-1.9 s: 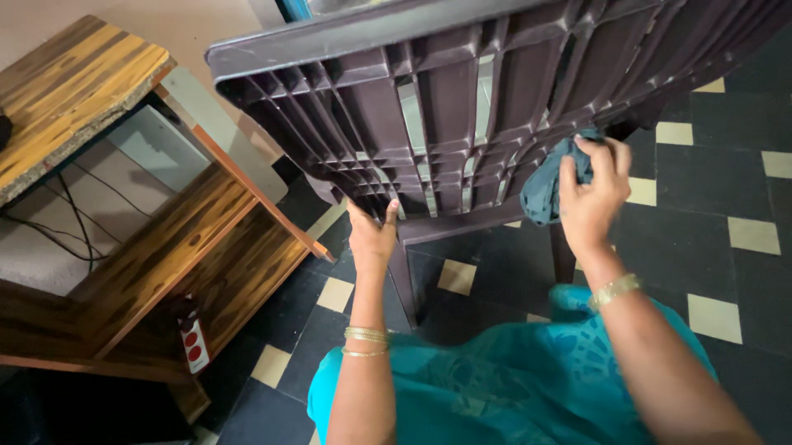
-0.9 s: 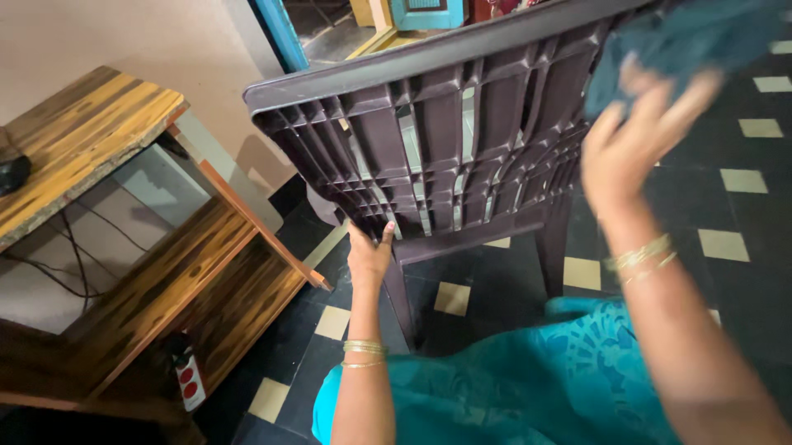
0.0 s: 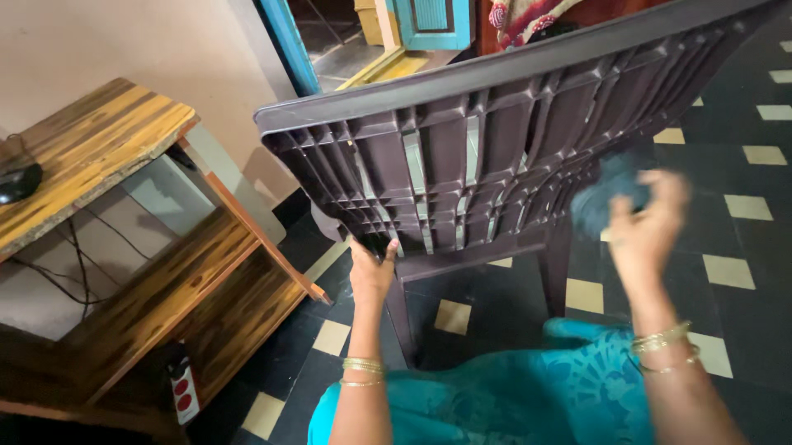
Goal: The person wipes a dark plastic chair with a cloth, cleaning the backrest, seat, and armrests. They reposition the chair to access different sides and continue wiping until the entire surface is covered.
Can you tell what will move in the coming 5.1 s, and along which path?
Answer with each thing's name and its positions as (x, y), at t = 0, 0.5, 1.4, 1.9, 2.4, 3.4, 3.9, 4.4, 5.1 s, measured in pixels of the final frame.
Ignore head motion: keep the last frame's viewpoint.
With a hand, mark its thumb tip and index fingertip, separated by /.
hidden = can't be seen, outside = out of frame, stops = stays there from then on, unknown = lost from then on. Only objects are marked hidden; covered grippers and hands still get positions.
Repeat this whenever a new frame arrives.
dark plastic chair: (458, 177) (460, 179) (461, 181) (459, 185) (458, 188) (471, 196) (466, 206) (461, 209) (467, 184)
dark teal cloth: (606, 198) (586, 198) (559, 235) (562, 221) (570, 214) (572, 211) (538, 239) (535, 239) (594, 196)
left hand: (397, 242)/(356, 230) (398, 243)/(357, 231) (401, 245)/(355, 229) (400, 249)/(355, 236) (401, 251)/(353, 237) (395, 249)/(352, 239) (391, 249)/(355, 244) (383, 249)/(347, 245) (390, 243)/(345, 231)
right hand: (618, 204)/(647, 183) (593, 207)/(620, 184) (563, 237)/(568, 215) (565, 220)/(597, 198) (574, 214)/(591, 195) (578, 203)/(585, 192) (558, 222)/(560, 213) (549, 231)/(561, 210) (574, 199)/(579, 191)

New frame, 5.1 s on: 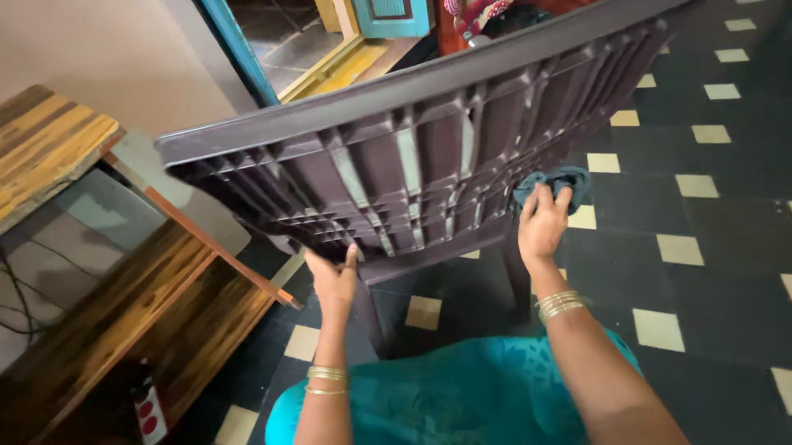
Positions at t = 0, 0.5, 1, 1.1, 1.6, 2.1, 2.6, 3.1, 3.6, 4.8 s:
dark plastic chair: (431, 183) (437, 181) (438, 183) (440, 182) (443, 175) (443, 174) (451, 178) (454, 182) (437, 185) (427, 179)
dark teal cloth: (553, 187) (573, 207) (539, 223) (533, 238) (536, 240) (542, 192) (521, 220) (518, 226) (527, 219) (507, 194)
left hand: (357, 249)/(309, 241) (376, 260)/(331, 245) (372, 265)/(328, 244) (372, 266)/(327, 245) (382, 264)/(331, 245) (391, 265)/(327, 251) (393, 266)/(329, 248) (394, 265)/(330, 249) (395, 268)/(330, 249) (347, 282)/(305, 252)
right hand: (534, 191)/(539, 183) (535, 211)/(551, 194) (530, 220)/(541, 205) (535, 216)/(539, 210) (541, 211)/(535, 201) (540, 204)/(535, 181) (538, 207)/(538, 194) (546, 202)/(548, 195) (509, 220)/(546, 195) (427, 236)/(444, 190)

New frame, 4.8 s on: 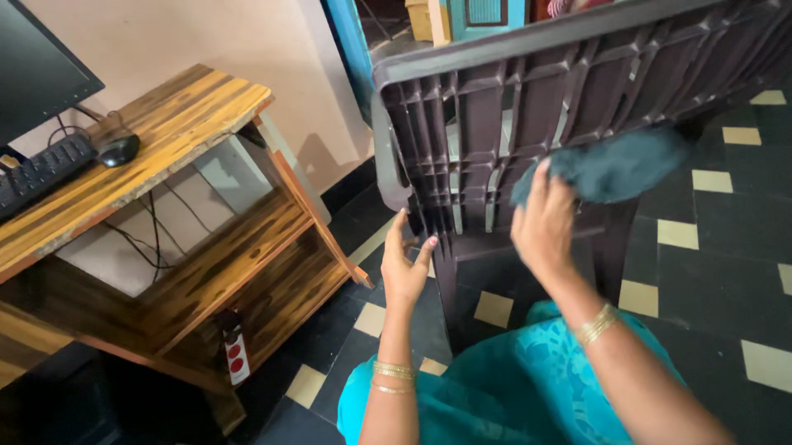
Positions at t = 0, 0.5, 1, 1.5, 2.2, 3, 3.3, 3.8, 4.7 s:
dark plastic chair: (526, 151) (524, 152) (529, 154) (564, 153) (523, 157) (522, 160) (528, 161) stops
dark teal cloth: (606, 169) (609, 104) (696, 76) (526, 86) (651, 80) (687, 58) (614, 165) (644, 165) (633, 190)
left hand: (435, 240)/(401, 208) (448, 227)/(405, 189) (448, 207)/(406, 183) (434, 203)/(404, 188) (440, 205)/(401, 189) (432, 207)/(405, 191) stops
right hand: (516, 207)/(542, 161) (617, 105)/(662, 57) (697, 77)/(712, 53) (441, 80)/(407, 66) (626, 66)/(675, 28) (626, 102)/(695, 56) (590, 190)/(615, 142) (618, 194)/(635, 158) (646, 188)/(658, 161)

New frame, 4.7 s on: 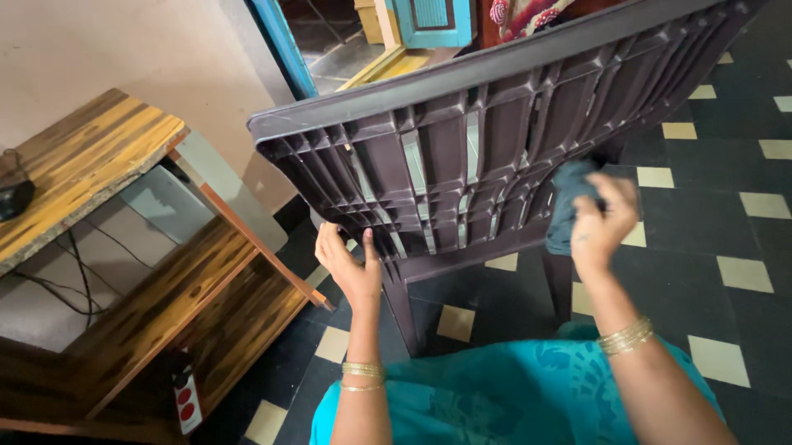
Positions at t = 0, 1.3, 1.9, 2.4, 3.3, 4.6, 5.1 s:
dark teal cloth: (572, 201) (576, 206) (569, 215) (583, 204) (567, 231) (562, 229) (552, 248)
right hand: (585, 199)/(594, 171) (587, 192)/(597, 180) (587, 197)/(597, 185) (593, 196)/(605, 187) (583, 201)/(594, 197) (579, 207)/(577, 189) (572, 215)/(568, 201)

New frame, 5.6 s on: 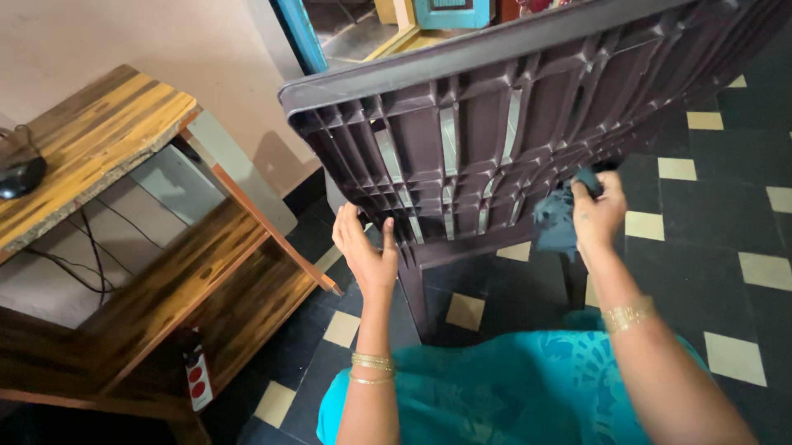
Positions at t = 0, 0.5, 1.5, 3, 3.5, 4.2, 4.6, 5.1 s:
dark plastic chair: (489, 161) (487, 156) (489, 160) (493, 160) (451, 163) stops
dark teal cloth: (561, 213) (540, 233) (543, 226) (521, 255) (428, 234) (451, 109) (433, 181) (487, 151)
left hand: (390, 219)/(353, 198) (390, 216)/(352, 198) (388, 218)/(351, 200) (401, 233)/(347, 205) (372, 244)/(407, 230) (317, 253)/(342, 245) (317, 252)/(339, 247) (323, 251)/(345, 245)
right hand: (573, 188)/(584, 187) (562, 191)/(573, 188) (564, 202)/(565, 189) (545, 202)/(563, 181) (408, 277)/(392, 250) (382, 128)/(360, 110) (408, 210)/(381, 191) (425, 155)/(415, 147)

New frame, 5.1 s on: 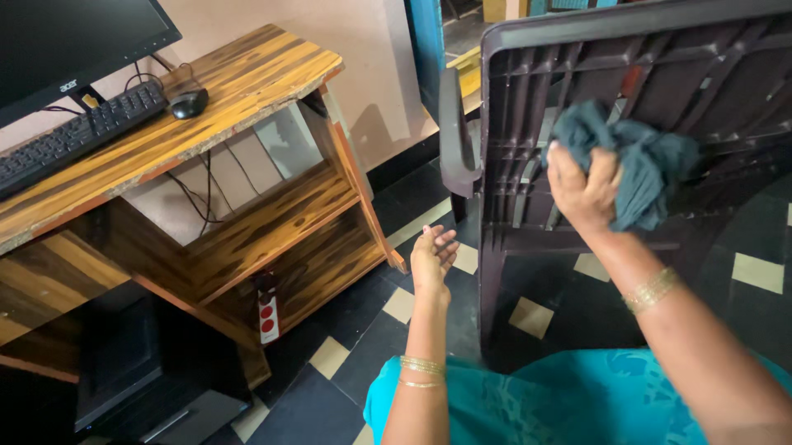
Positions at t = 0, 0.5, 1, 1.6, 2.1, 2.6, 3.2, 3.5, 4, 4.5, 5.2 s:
dark plastic chair: (606, 155) (606, 155) (594, 171) (582, 170) (582, 173) (586, 168) (574, 174) (574, 176) (580, 172) (590, 180) (606, 169)
dark teal cloth: (629, 158) (516, 235) (462, 211) (447, 202) (546, 45) (450, 108) (483, 121) (456, 119) (447, 201) (468, 215) (549, 258)
left hand: (425, 228)/(443, 228) (473, 233)/(476, 245) (480, 221)/(448, 202) (473, 225)/(456, 189) (565, 124)/(577, 46) (459, 121)/(450, 61) (477, 122)/(469, 68) (426, 83)/(435, 73) (444, 178)/(426, 166) (456, 187)/(452, 187) (542, 231)/(542, 218)
right hand: (557, 154)/(554, 143) (510, 245)/(517, 226) (515, 257)/(524, 225) (556, 225)/(569, 202) (577, 227)/(591, 206) (658, 216)/(674, 206) (670, 19)/(666, 55) (693, 36)/(683, 75) (719, 22)/(700, 65) (745, 7)/(733, 42) (739, 111)/(756, 110)

